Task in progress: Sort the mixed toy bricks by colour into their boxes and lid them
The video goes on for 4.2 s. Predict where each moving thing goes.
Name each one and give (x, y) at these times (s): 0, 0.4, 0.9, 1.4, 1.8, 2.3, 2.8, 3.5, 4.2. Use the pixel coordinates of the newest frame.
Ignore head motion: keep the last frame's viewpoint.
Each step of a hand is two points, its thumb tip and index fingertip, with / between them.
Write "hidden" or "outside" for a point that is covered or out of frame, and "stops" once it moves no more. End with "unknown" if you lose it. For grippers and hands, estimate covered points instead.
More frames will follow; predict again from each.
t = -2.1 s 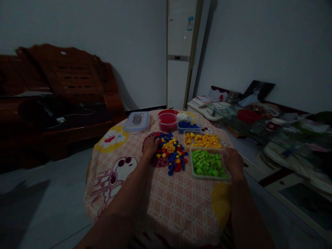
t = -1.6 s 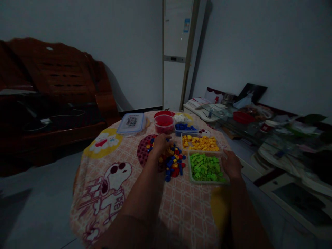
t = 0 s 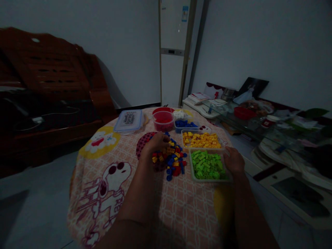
small yellow toy brick: hidden hidden hidden (173, 148) (178, 141) hidden hidden hidden hidden
left hand: (168, 145)/(169, 145) (179, 141)/(181, 135) (166, 153)/(169, 149) (168, 150)/(171, 149) (175, 143)/(176, 141) (179, 140)/(181, 136) (177, 147)/(179, 146) (180, 142)/(181, 141) (173, 153)/(176, 149)

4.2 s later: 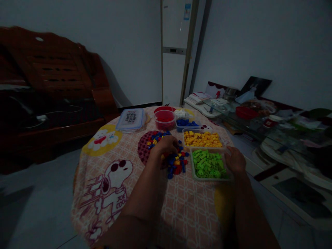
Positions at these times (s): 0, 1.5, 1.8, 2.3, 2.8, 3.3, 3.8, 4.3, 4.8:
left hand: (175, 151)/(177, 147) (174, 142)/(174, 140) (174, 137)/(175, 136) (180, 136)/(183, 131) (171, 139)/(171, 137) (170, 136)/(171, 136) (182, 137)/(185, 133) (165, 140)/(167, 139) (167, 140)/(169, 140)

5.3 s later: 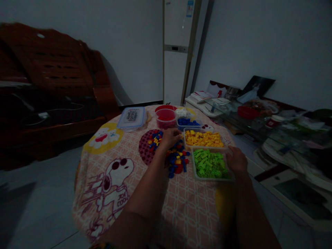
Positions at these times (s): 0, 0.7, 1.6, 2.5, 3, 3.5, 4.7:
left hand: (180, 137)/(182, 135) (167, 139)/(169, 139) (170, 136)/(171, 135) (167, 141)/(170, 141) (164, 143)/(168, 142) (166, 144)/(167, 142) (167, 141)/(170, 141)

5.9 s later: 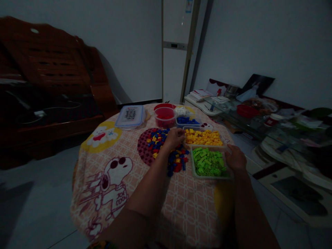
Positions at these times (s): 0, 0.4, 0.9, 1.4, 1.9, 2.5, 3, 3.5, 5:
left hand: (183, 137)/(185, 134) (167, 139)/(169, 138) (167, 146)/(169, 146) (181, 135)/(182, 135) (180, 135)/(183, 131) (169, 146)/(171, 143) (175, 139)/(177, 139) (185, 139)/(189, 135) (178, 143)/(179, 141)

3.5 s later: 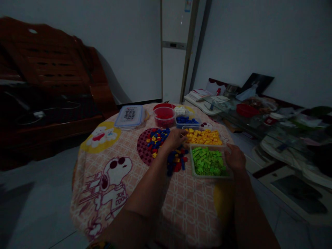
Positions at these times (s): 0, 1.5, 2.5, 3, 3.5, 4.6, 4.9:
left hand: (185, 138)/(188, 135) (177, 142)/(179, 141) (156, 135)/(156, 135) (163, 140)/(166, 139) (164, 139)/(169, 139) (167, 137)/(169, 136) (168, 137)/(171, 136)

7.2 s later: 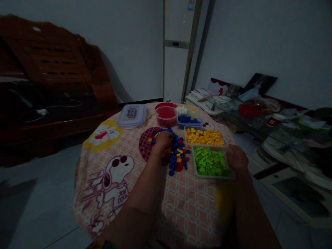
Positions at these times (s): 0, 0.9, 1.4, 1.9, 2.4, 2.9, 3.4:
clear box of yellow bricks: (205, 137) (205, 137) (205, 136) (216, 136) stops
clear box of green bricks: (212, 162) (212, 162) (212, 162) (212, 162) (218, 161) (222, 162) (222, 162)
left hand: (169, 140)/(173, 139) (190, 139)/(195, 133) (187, 138)/(187, 136) (202, 141)/(202, 135) (193, 136)/(194, 131) (160, 125)/(161, 122) (143, 126)/(145, 123)
right hand: (228, 151)/(228, 145) (228, 150)/(228, 145) (228, 150)/(229, 144) (231, 150)/(232, 143) (242, 153)/(240, 148) (246, 152)/(244, 148) (188, 143)/(188, 145)

